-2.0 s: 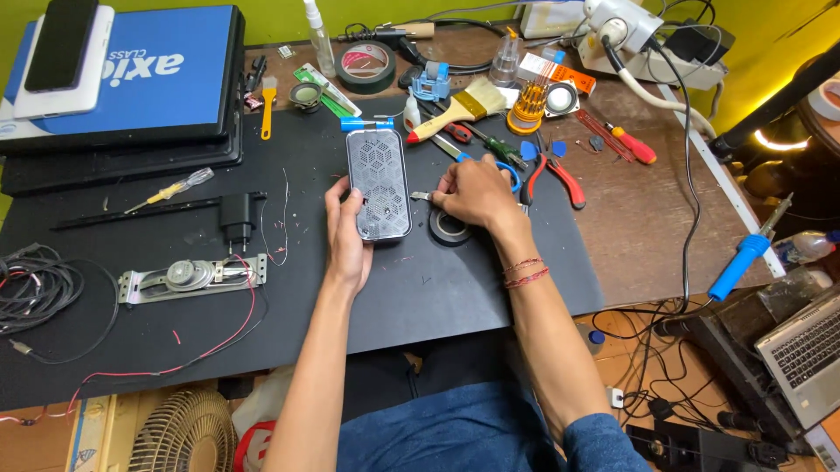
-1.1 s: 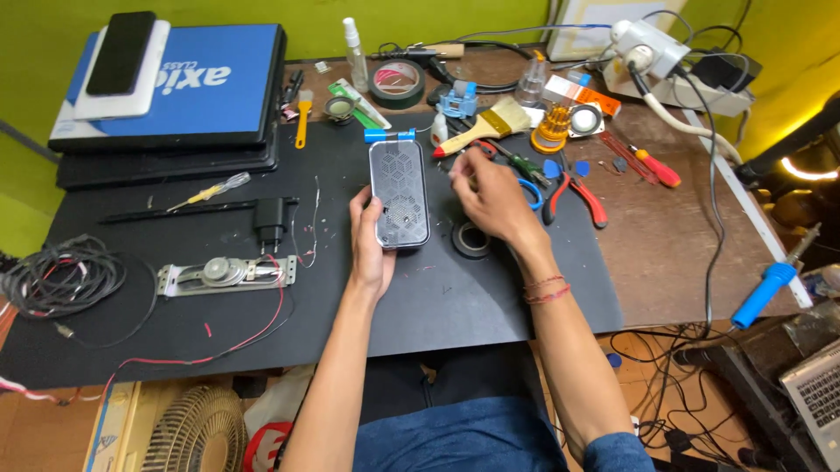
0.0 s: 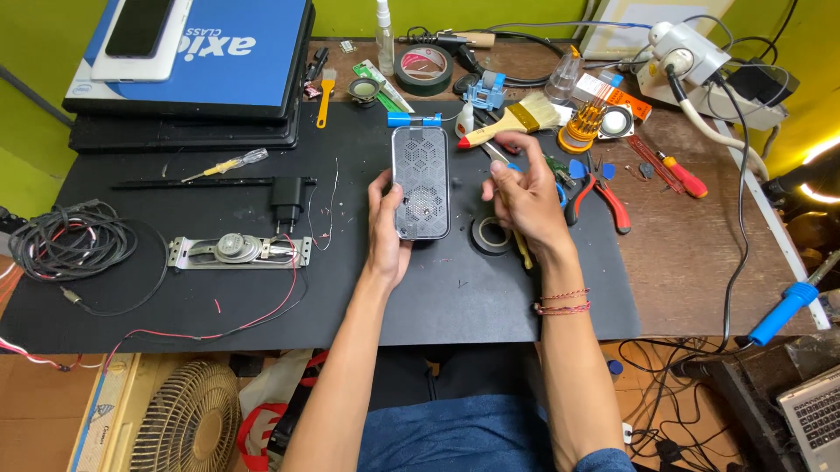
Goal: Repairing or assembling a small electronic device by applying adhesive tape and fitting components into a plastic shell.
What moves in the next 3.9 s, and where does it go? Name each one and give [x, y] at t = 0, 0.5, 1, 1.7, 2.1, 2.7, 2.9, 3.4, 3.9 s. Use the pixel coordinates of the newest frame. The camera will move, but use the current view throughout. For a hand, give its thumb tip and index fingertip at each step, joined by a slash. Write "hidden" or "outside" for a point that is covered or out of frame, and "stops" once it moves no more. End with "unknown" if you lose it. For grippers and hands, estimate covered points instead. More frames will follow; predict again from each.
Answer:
black speaker shell with attached blue battery: [420, 180] [421, 183] [401, 173] [397, 172] [398, 171] [393, 172] [394, 172] [397, 175] [390, 170]
yellow utility knife: [516, 236] [479, 227] [425, 227] [430, 228] [432, 227] [467, 210] [444, 228] [455, 220] [454, 206]
left hand: [396, 183]/[394, 167] [408, 189]/[390, 163] [379, 181]/[370, 161] [377, 180]/[363, 161] [377, 180]/[362, 161] [367, 177]/[363, 159] [366, 178]/[362, 161] [370, 178]/[367, 162] [386, 189]/[375, 173]
right hand: [497, 160]/[500, 138] [460, 190]/[456, 174] [421, 224]/[413, 217] [420, 230]/[415, 224] [421, 227]/[416, 219] [431, 202]/[440, 208] [412, 246]/[411, 222] [424, 213]/[420, 211] [444, 204]/[438, 183]

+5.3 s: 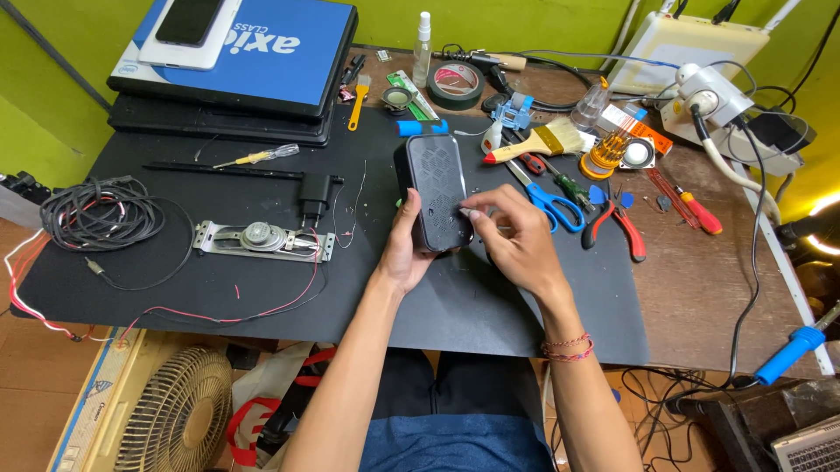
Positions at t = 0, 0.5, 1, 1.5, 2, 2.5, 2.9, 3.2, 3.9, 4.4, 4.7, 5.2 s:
black speaker shell with attached blue battery: [436, 191] [436, 193] [439, 195] [441, 198] [443, 198] [449, 205] [451, 207] [449, 203] [443, 198] [445, 203] stops
yellow utility knife: [491, 220] [493, 246] [479, 222] [481, 224] [483, 220] [488, 223] [491, 220] [489, 216] [481, 212] [482, 216] [484, 217] [488, 228]
left hand: [410, 184]/[436, 184] [403, 179]/[438, 184] [400, 177]/[444, 193] [401, 175]/[449, 194] [404, 175]/[452, 193] [412, 178]/[457, 198] [417, 181]/[458, 203] [408, 177]/[457, 200] [400, 174]/[451, 197] [406, 177]/[456, 198] [408, 178]/[459, 199] [409, 181]/[452, 202]
right hand: [470, 214]/[463, 206] [471, 248]/[481, 257] [455, 220]/[451, 205] [445, 214]/[447, 211] [445, 211]/[446, 213] [448, 223]/[456, 226] [453, 227]/[461, 228] [451, 217]/[455, 210] [442, 209]/[446, 206] [442, 219]/[450, 219] [445, 220]/[455, 221] [450, 227]/[455, 228]

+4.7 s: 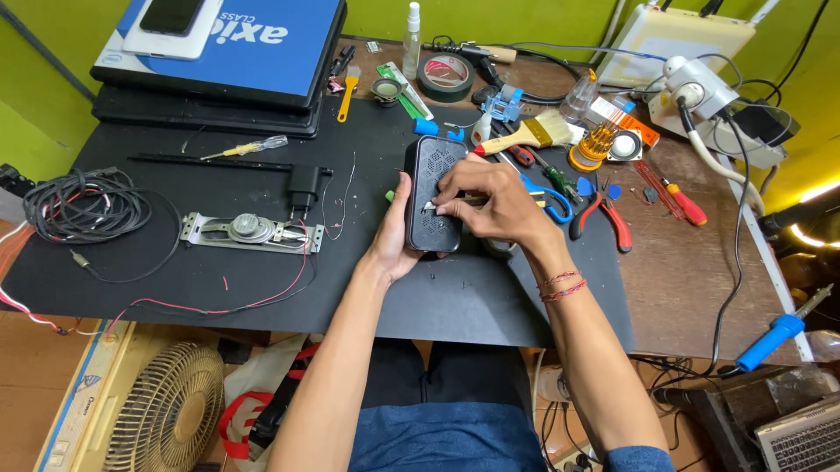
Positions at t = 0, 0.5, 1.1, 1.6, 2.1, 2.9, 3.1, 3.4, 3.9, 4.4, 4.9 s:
left hand: [396, 165]/[447, 186] [397, 168]/[440, 190] [387, 162]/[436, 187] [389, 162]/[436, 185] [400, 169]/[439, 189] [394, 168]/[441, 191] [392, 166]/[439, 189] [390, 163]/[439, 186] [384, 163]/[440, 189] [385, 162]/[439, 184] [376, 163]/[435, 181]
right hand: [432, 207]/[442, 207] [438, 214]/[442, 214] [429, 210]/[433, 205] [433, 204]/[436, 202] [441, 215]/[447, 217] [437, 204]/[440, 198] [433, 210]/[435, 198] [432, 210]/[437, 206] [434, 214]/[437, 206] [449, 211]/[453, 200] [449, 206]/[449, 206]

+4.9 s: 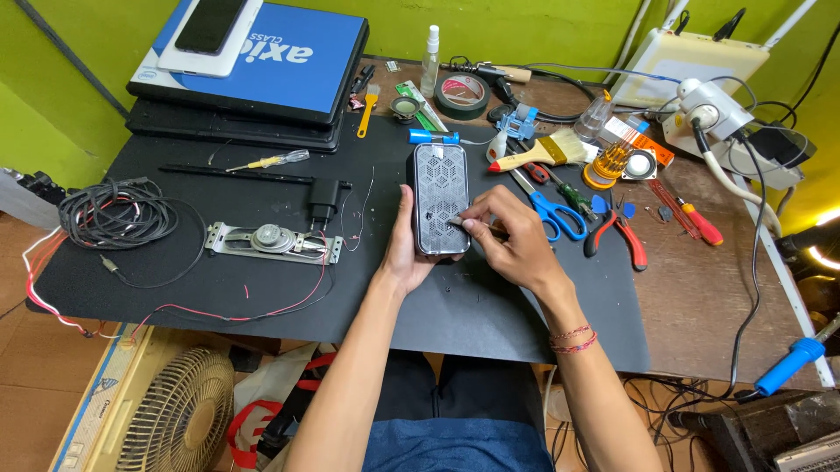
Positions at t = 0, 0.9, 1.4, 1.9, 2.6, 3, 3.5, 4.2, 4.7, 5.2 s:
black speaker shell with attached blue battery: [440, 198] [443, 203] [431, 194] [455, 209] [458, 224] [445, 237] [455, 236] stops
yellow utility knife: [492, 231] [500, 231] [493, 240] hidden hidden hidden [575, 194] [524, 187] stops
left hand: [394, 176]/[451, 195] [400, 176]/[454, 201] [384, 175]/[446, 197] [419, 191]/[457, 204] [455, 226]/[453, 222] [464, 219]/[458, 212] [454, 214]/[451, 198] stops
right hand: [464, 219]/[464, 219] [460, 226]/[465, 231] [457, 239]/[462, 236] [468, 192]/[490, 157] [465, 204]/[492, 153] [512, 181]/[497, 159] [482, 187]/[471, 197] [485, 187]/[462, 192] [485, 184]/[470, 196] [491, 181]/[473, 194]

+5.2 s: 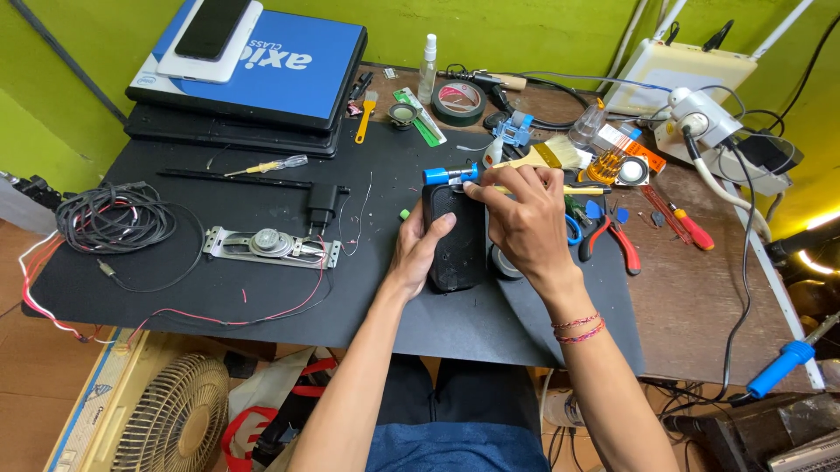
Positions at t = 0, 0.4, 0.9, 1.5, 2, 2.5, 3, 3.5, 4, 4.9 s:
yellow utility knife: [528, 190] [541, 187] [493, 196] [478, 206] [475, 215] [476, 217] [473, 214] [467, 214] [471, 213] [485, 214]
right hand: [490, 184]/[471, 197] [496, 182]/[478, 191] [474, 189]/[466, 176] [461, 204]/[458, 190] [460, 201]/[457, 193] [459, 201]/[458, 194] [462, 194]/[460, 188] [461, 192]/[461, 188] [453, 191]/[454, 188] [466, 193]/[467, 193]

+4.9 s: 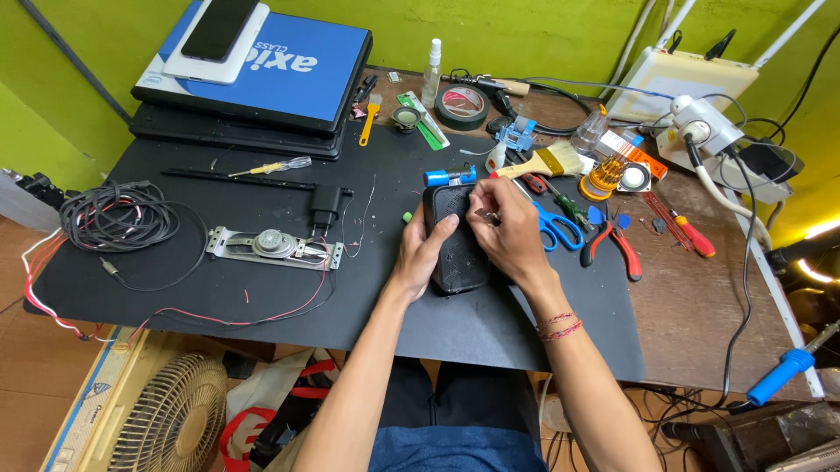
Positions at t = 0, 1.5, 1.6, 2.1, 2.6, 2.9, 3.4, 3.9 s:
black speaker shell with attached blue battery: [457, 237] [454, 237] [454, 237] [454, 237] [455, 238] [455, 239] [458, 240] [446, 216]
yellow utility knife: [490, 218] [566, 215] [565, 215] [569, 216] [567, 217] [545, 220] hidden hidden
left hand: [455, 220]/[451, 198] [450, 219]/[444, 196] [449, 219]/[443, 196] [449, 219]/[444, 199] [449, 220]/[445, 200] [448, 217]/[446, 198] [453, 223]/[448, 196] [423, 210]/[426, 181]
right hand: [471, 196]/[472, 196] [538, 208]/[540, 203] [535, 206]/[545, 212] [543, 199]/[557, 194] [545, 204]/[545, 190] [520, 208]/[517, 193] [464, 188]/[494, 166] [439, 211]/[472, 179]

